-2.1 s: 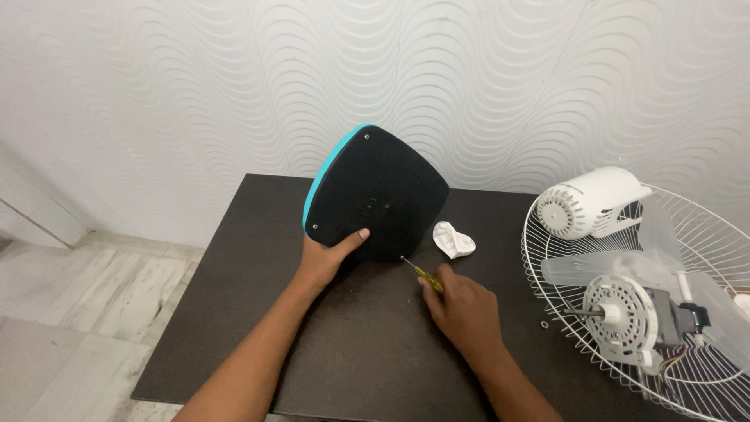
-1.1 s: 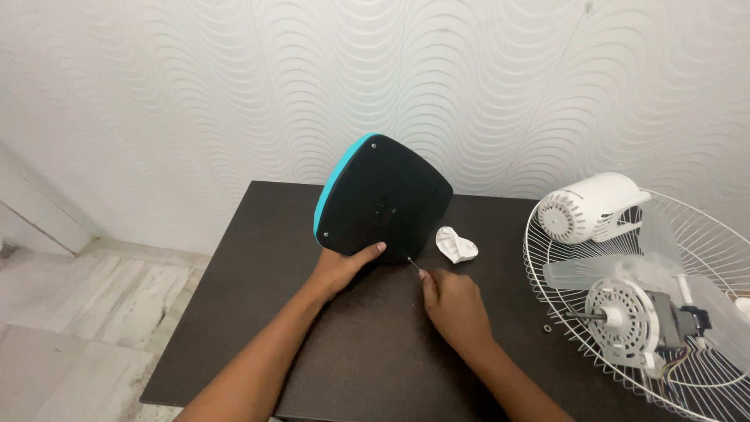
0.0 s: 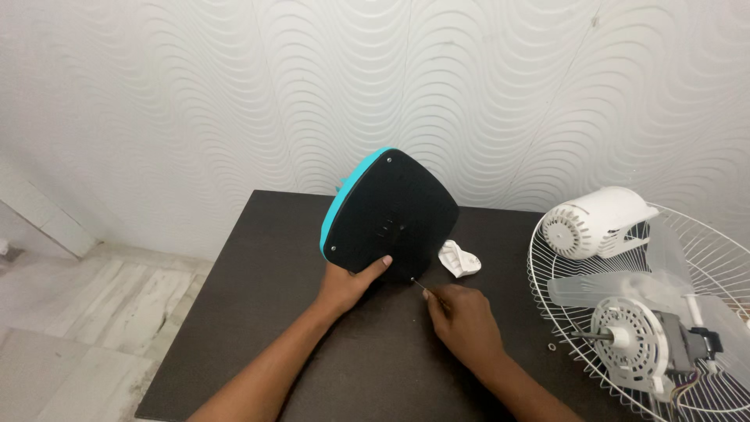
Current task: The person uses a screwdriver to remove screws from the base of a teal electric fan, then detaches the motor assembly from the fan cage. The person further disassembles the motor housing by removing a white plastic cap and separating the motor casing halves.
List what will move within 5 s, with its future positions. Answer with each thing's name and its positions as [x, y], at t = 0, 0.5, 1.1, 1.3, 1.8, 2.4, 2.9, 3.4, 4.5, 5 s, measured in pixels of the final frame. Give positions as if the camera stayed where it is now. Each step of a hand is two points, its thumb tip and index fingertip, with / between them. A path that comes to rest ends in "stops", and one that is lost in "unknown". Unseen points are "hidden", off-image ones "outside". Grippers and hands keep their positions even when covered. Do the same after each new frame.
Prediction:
teal fan base: [389, 217] [388, 219] [381, 229] [388, 243] [388, 232] [389, 234] [391, 234] [390, 232] [392, 210] [390, 230]
yellow screwdriver: [429, 293] [443, 295] [446, 288] [444, 290] [395, 304] [393, 308] [392, 305] [370, 292] [464, 309] [464, 311]
left hand: [387, 259]/[376, 239] [387, 258]/[371, 239] [353, 230]/[336, 208] [363, 237]/[359, 220] [372, 244]/[360, 221] [374, 244]/[363, 227] [378, 246]/[364, 227] [376, 243]/[363, 227] [365, 253]/[372, 217] [367, 261]/[388, 243]
right hand: [428, 295]/[427, 295] [427, 288]/[431, 289] [434, 286]/[440, 279] [437, 294]/[440, 277] [387, 305]/[382, 294] [381, 309]/[378, 295] [383, 308]/[380, 292] [380, 315]/[372, 294] [462, 316]/[463, 304] [461, 317]/[463, 305]

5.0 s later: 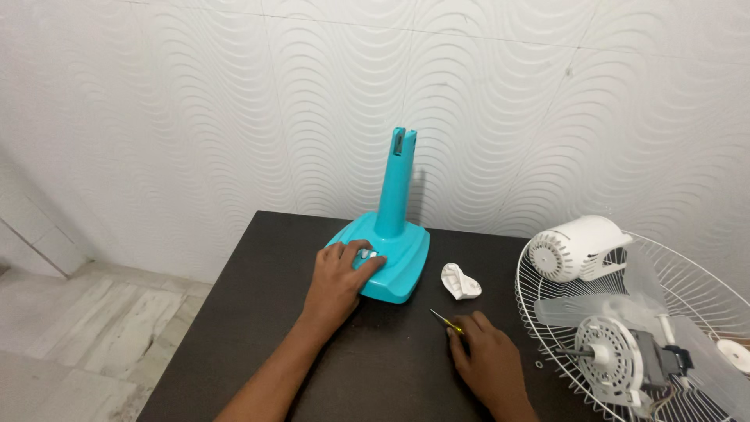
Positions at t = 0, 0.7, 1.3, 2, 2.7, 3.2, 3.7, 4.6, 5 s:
teal fan base: [387, 240] [387, 253] [379, 273] [350, 268] stops
yellow screwdriver: [454, 327] [475, 326] [478, 343] stops
white plastic neck bracket: [459, 282] [459, 282] [459, 282] [456, 279] [437, 276] [432, 279] [432, 281] [423, 268] [452, 291]
fan motor assembly: [633, 359] [633, 359] [633, 359] [614, 352] [613, 354] [632, 350] [709, 339] [657, 306] [640, 319]
left hand: [362, 276]/[382, 259] [377, 320]/[387, 270] [419, 317]/[399, 278] [446, 299]/[458, 271] [424, 292]/[430, 269] [424, 294]/[426, 269] [425, 296]/[425, 269] [419, 262]/[420, 254] [451, 285]/[444, 277]
right hand: [451, 333]/[453, 322] [461, 326]/[468, 313] [480, 332]/[487, 312] [583, 391]/[623, 320] [583, 388]/[625, 326] [602, 375]/[660, 324] [675, 362]/[749, 330] [641, 327]/[672, 299] [609, 341]/[682, 301]

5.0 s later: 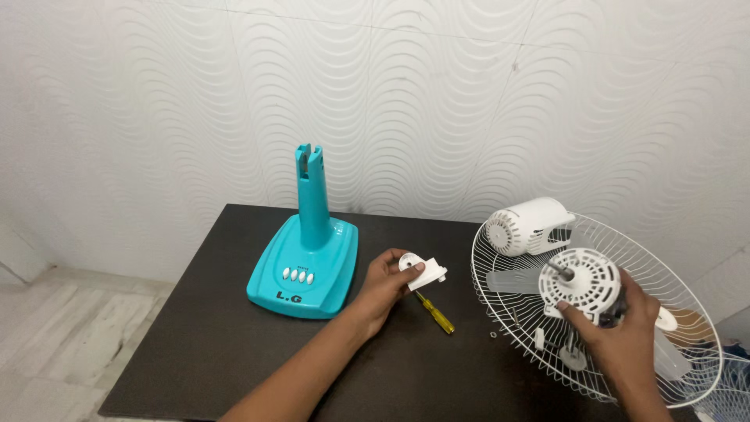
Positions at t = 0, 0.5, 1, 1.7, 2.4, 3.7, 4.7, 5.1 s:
white plastic neck bracket: [422, 271] [406, 264] [410, 264] [415, 263] [514, 253] [534, 275] stops
fan motor assembly: [586, 290] [564, 289] [462, 253] [380, 236] [378, 241] [395, 256] [404, 265] [408, 256]
round white plastic cap: [573, 358] [573, 358] [573, 358] [573, 358] hidden [508, 292] [473, 297] [488, 268]
left hand: [421, 266]/[415, 259] [408, 269]/[409, 258] [421, 267]/[410, 221] [348, 243]/[379, 228] [347, 238]/[381, 232] [373, 250]/[392, 233] [372, 246]/[420, 247] [371, 241]/[424, 252]
right hand: [560, 310]/[622, 273] [539, 314]/[587, 266] [444, 282]/[466, 226] [421, 265]/[432, 236] [505, 269]/[522, 251] [512, 302]/[513, 288] [487, 303]/[473, 299] [497, 276]/[488, 271]

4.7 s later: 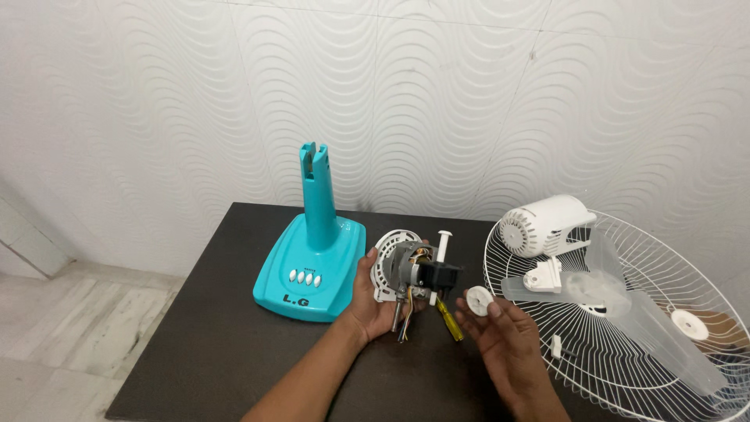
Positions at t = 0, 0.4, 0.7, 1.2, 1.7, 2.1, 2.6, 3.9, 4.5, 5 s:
fan motor assembly: [405, 267] [410, 257] [411, 259] [411, 269] [411, 268] [413, 263] [410, 265] [411, 257] [395, 249] [389, 248]
round white plastic cap: [478, 300] [493, 270] [487, 250] [482, 262] [481, 277] [481, 283] [479, 288] [468, 290] [436, 306] [418, 327]
left hand: [372, 248]/[422, 247] [372, 242]/[427, 252] [381, 249]/[417, 252] [381, 264]/[416, 243] [385, 252]/[412, 253] [380, 250]/[414, 248] [380, 244]/[414, 249] [382, 239]/[408, 252] [364, 241]/[397, 245] [361, 240]/[394, 246]
right hand: [494, 305]/[479, 301] [503, 277]/[494, 272] [497, 259]/[496, 247] [496, 266]/[483, 263] [494, 279]/[480, 274] [493, 290]/[483, 284] [488, 292]/[478, 290] [472, 293]/[468, 284] [433, 313]/[439, 302] [419, 313]/[422, 327]

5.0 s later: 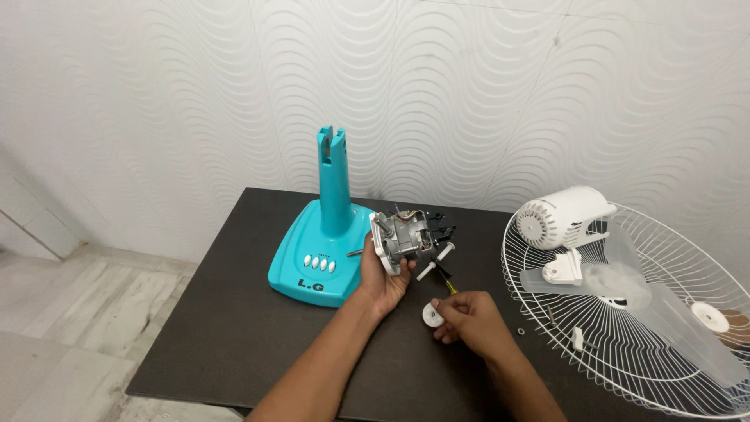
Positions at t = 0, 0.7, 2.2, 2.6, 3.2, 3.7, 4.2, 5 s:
fan motor assembly: [403, 236] [416, 244] [407, 279] [398, 299] [401, 310] [395, 312] [371, 322] [420, 308]
round white plastic cap: [434, 314] [468, 248] [453, 288] [441, 299] [442, 308] [436, 311] [414, 310] [454, 307]
small metal screw: hidden [428, 311] [428, 311] [428, 311] [428, 311] [428, 311] [428, 311] [468, 289]
left hand: [375, 227]/[409, 234] [387, 230]/[419, 239] [373, 253]/[403, 275] [364, 280]/[393, 315] [372, 314]/[347, 321] [397, 345]/[396, 282] [378, 353]/[364, 294] [413, 334]/[413, 278]
right hand: [433, 301]/[434, 315] [463, 264]/[470, 247] [441, 313]/[457, 256] [428, 322]/[432, 279] [431, 331]/[435, 286] [424, 335]/[430, 283] [438, 318]/[434, 301] [475, 293]/[473, 285]

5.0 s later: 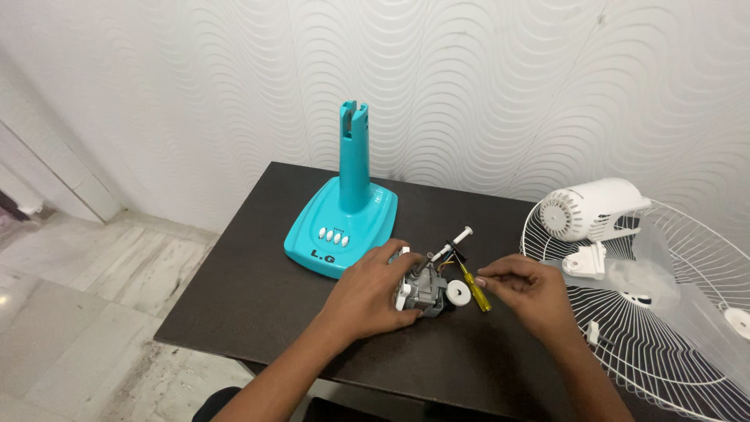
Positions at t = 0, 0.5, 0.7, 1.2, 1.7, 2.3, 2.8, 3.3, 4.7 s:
small metal screw: [476, 277] [476, 274] [470, 275] [471, 276] [464, 287] [461, 288] hidden hidden [467, 296]
left hand: [414, 314]/[419, 260] [417, 310]/[420, 255] [419, 311]/[424, 258] [419, 310]/[423, 255] [419, 311]/[423, 257] [418, 313]/[422, 258] [417, 311]/[421, 258] [417, 313]/[421, 257] [436, 323]/[427, 270]
right hand: [483, 282]/[481, 273] [481, 280]/[480, 270] [480, 277]/[475, 267] [477, 282]/[473, 270] [473, 293]/[467, 282] [469, 297]/[467, 288] [468, 299]/[465, 288] [463, 296]/[463, 286] [474, 302]/[473, 299]

